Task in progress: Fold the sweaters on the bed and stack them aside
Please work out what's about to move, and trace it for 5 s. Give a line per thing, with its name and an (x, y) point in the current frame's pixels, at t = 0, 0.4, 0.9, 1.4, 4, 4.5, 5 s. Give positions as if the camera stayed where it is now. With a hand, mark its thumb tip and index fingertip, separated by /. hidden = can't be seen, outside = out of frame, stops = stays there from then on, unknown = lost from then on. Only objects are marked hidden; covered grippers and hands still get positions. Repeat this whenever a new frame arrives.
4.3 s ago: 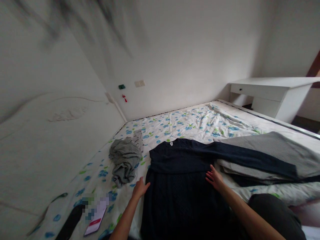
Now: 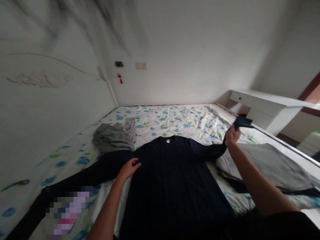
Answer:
navy blue sweater: (173, 183) (168, 183) (168, 180) (170, 180) (172, 179) (171, 177) (169, 175)
left hand: (139, 163)/(138, 160) (136, 168)/(134, 163) (138, 176)/(142, 169) (136, 169)/(138, 171) (83, 123)/(82, 118) (144, 166)/(146, 158) (137, 167)/(136, 166)
right hand: (223, 123)/(220, 123) (178, 170)/(174, 165) (202, 169)/(196, 163) (200, 170)/(199, 168) (199, 178)/(195, 167) (201, 169)/(197, 167) (194, 159)/(193, 154)

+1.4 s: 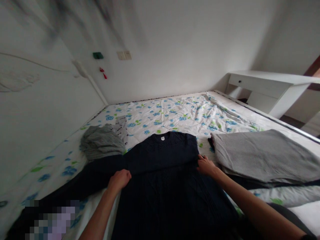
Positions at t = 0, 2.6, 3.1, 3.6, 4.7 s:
left hand: (127, 176)/(130, 177) (33, 138)/(37, 130) (133, 173)/(136, 163) (128, 173)/(126, 172) (131, 172)/(131, 166)
right hand: (198, 169)/(197, 166) (197, 177)/(193, 165) (198, 168)/(195, 165) (190, 157)/(190, 151) (196, 155)/(193, 154)

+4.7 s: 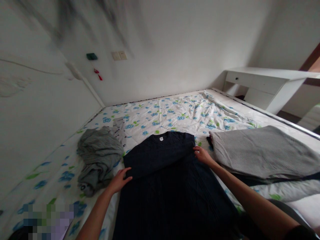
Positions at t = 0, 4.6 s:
right hand: (195, 154)/(192, 153) (188, 146)/(189, 143)

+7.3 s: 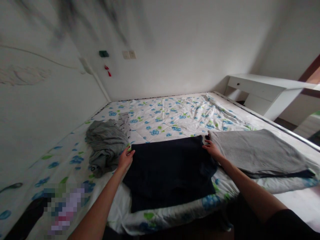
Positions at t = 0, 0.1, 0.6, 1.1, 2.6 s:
left hand: (137, 149)/(133, 147) (136, 154)/(132, 150) (148, 202)/(156, 192) (146, 192)/(151, 191) (125, 180)/(126, 174)

